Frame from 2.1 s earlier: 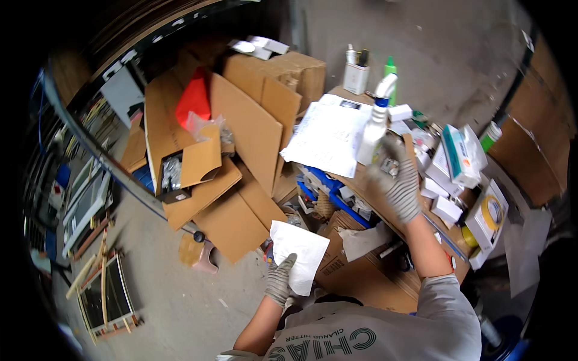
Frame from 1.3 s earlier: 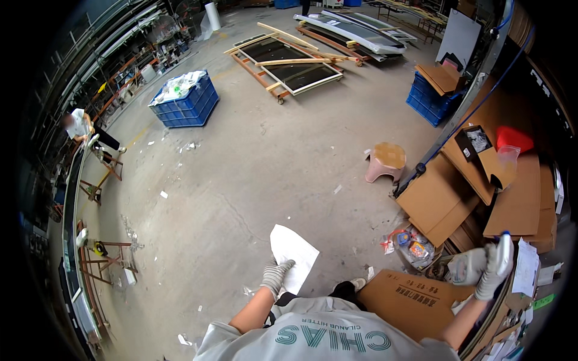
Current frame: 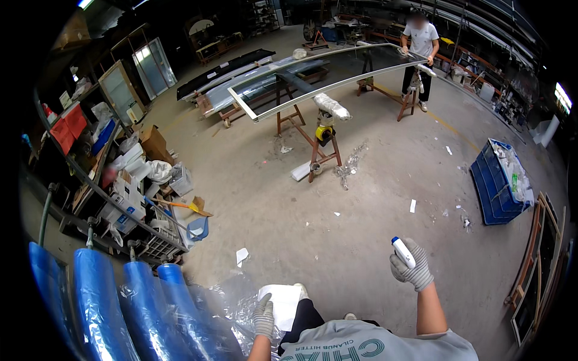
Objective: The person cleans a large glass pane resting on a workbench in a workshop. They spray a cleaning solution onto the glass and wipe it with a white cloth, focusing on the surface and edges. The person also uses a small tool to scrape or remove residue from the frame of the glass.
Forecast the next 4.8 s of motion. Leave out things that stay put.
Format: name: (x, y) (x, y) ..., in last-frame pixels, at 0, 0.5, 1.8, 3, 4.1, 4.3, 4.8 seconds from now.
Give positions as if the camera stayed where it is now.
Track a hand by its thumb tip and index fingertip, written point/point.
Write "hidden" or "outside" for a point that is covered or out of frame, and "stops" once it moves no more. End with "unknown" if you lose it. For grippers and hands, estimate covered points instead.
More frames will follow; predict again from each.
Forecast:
spray bottle with white and blue trigger: (403, 256) (329, 168) (216, 101) (225, 92) (222, 112) (222, 116) (222, 117)
white wiping cloth: (281, 304) (250, 217) (219, 99) (248, 83) (270, 85) (260, 104) (265, 105)
left hand: (271, 304)/(270, 294) (243, 222)/(244, 214) (214, 101)/(218, 101) (238, 90)/(244, 86) (263, 91)/(269, 91) (251, 104)/(257, 105) (256, 106)/(262, 106)
right hand: (392, 260)/(397, 247) (329, 162)/(337, 153) (216, 105)/(218, 103) (224, 95)/(226, 95) (222, 115)/(224, 116) (222, 118)/(224, 119) (222, 120)/(224, 121)

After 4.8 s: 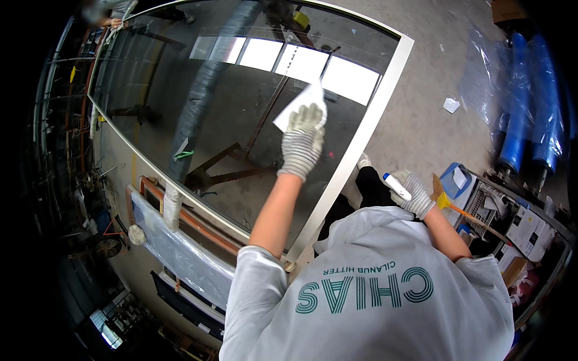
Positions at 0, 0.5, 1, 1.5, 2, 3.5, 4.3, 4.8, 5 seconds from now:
spray bottle with white and blue trigger: (398, 188) (404, 185) (403, 181) (409, 181) (413, 179) (405, 172) (414, 176) (410, 180) (407, 180)
white wiping cloth: (303, 107) (315, 89) (322, 97) (341, 100) (365, 55) (297, 175) (335, 72) (300, 21) (353, 31)
left hand: (311, 133)/(308, 114) (322, 111)/(319, 92) (328, 116)/(325, 96) (346, 128)/(350, 110) (364, 75)/(369, 58) (308, 205)/(313, 185) (339, 93)/(337, 71) (317, 27)/(299, 15) (368, 53)/(361, 34)
right hand: (393, 191)/(393, 185) (400, 187)/(399, 183) (400, 183)/(398, 177) (404, 183)/(403, 178) (407, 181)/(406, 176) (403, 173)/(402, 168) (410, 179)/(409, 168) (406, 184)/(405, 170) (401, 185)/(401, 172)

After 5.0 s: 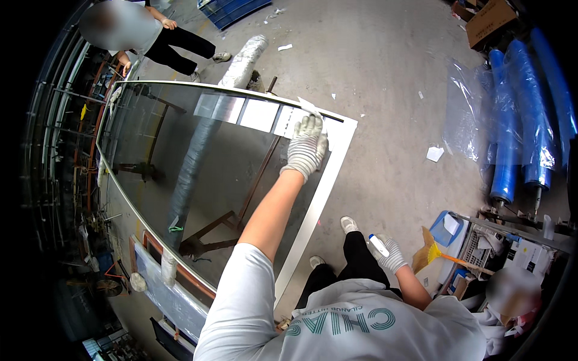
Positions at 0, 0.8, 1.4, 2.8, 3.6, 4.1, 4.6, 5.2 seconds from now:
spray bottle with white and blue trigger: (379, 246) (327, 306) (234, 311) (216, 301) (233, 292) stops
white wiping cloth: (308, 116) (265, 288) (212, 292) (204, 294) (207, 290) (213, 287) (210, 303) (205, 284)
left hand: (323, 136)/(316, 117) (271, 304)/(274, 292) (194, 295)/(206, 283) (209, 303)/(195, 275) (187, 288)/(185, 258) (199, 282)/(198, 278) (203, 304)/(206, 289) (190, 274)/(199, 273)
right hand: (374, 252)/(373, 239) (324, 301)/(326, 292) (228, 310)/(226, 293) (209, 295)/(209, 292) (224, 301)/(235, 286) (216, 303)/(226, 282) (210, 308)/(213, 297) (244, 301)/(275, 291)

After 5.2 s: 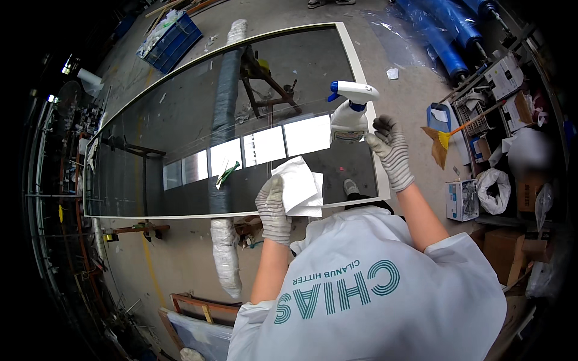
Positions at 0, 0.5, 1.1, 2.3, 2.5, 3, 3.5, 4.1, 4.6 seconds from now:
spray bottle with white and blue trigger: (350, 114) (339, 136) (341, 176) (367, 178) (393, 161) (436, 176) (416, 173) (399, 164) (397, 153)
white wiping cloth: (298, 186) (288, 179) (295, 164) (349, 148) (308, 138) (351, 153) (358, 170) (342, 134) (252, 109)
left hand: (276, 178)/(284, 179) (287, 188)/(277, 172) (286, 169)/(288, 160) (340, 163)/(341, 146) (294, 148)/(291, 130) (342, 169)/(352, 157) (348, 177)/(357, 167) (336, 153)/(343, 142) (269, 121)/(268, 109)
right hand: (359, 140)/(375, 119) (326, 146)/(317, 118) (323, 187)/(313, 162) (355, 180)/(352, 159) (386, 166)/(386, 146) (429, 175)/(432, 161) (409, 174)/(411, 162) (385, 161)/(394, 156) (383, 149)/(399, 143)

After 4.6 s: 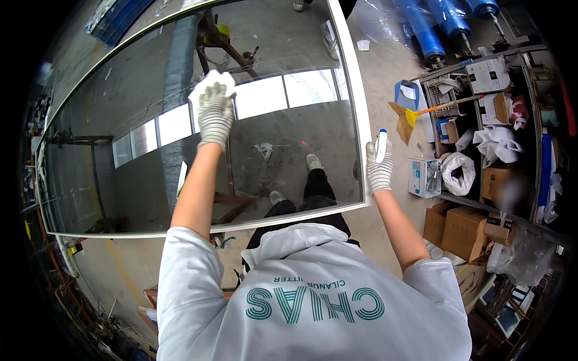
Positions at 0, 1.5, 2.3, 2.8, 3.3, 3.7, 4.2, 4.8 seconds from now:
white wiping cloth: (212, 92) (206, 151) (180, 203) (243, 192) (237, 185) (206, 201) (198, 205) (203, 202)
small green-handled scraper tool: (182, 180) (182, 180) (151, 204) (118, 208) stops
left hand: (233, 106)/(232, 91) (222, 173)/(221, 157) (186, 221)/(191, 209) (232, 215)/(240, 200) (233, 206)/(237, 185) (213, 223)/(214, 203) (208, 224)/(204, 204) (209, 229)/(212, 209)

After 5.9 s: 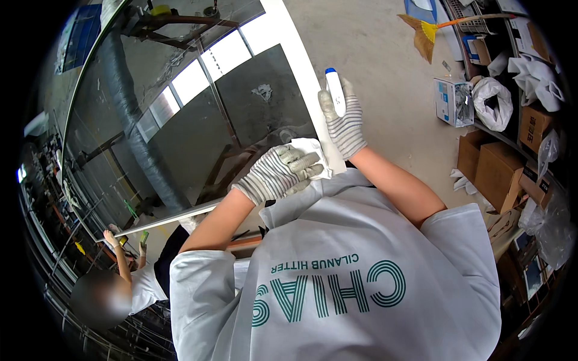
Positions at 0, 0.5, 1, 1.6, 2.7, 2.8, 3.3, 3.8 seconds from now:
spray bottle with white and blue trigger: (335, 95) (332, 101) (340, 99) (345, 97) (354, 100) (354, 100) (349, 102) (350, 106)
white wiping cloth: (308, 156) (287, 127) outside (231, 82) (160, 73) (151, 70) (139, 54) (171, 10)
left hand: (301, 172)/(313, 161) (311, 160)/(306, 129) outside (245, 117)/(244, 89) (190, 83)/(173, 68) (182, 69)/(162, 59) (160, 51)/(152, 42) (180, 25)/(179, 11)
right hand: (319, 93)/(330, 77) (316, 101)/(327, 83) (323, 97)/(337, 80) (325, 95)/(342, 82) (339, 98)/(348, 85) (340, 99)/(350, 85) (334, 100)/(345, 90) (334, 104)/(346, 94)

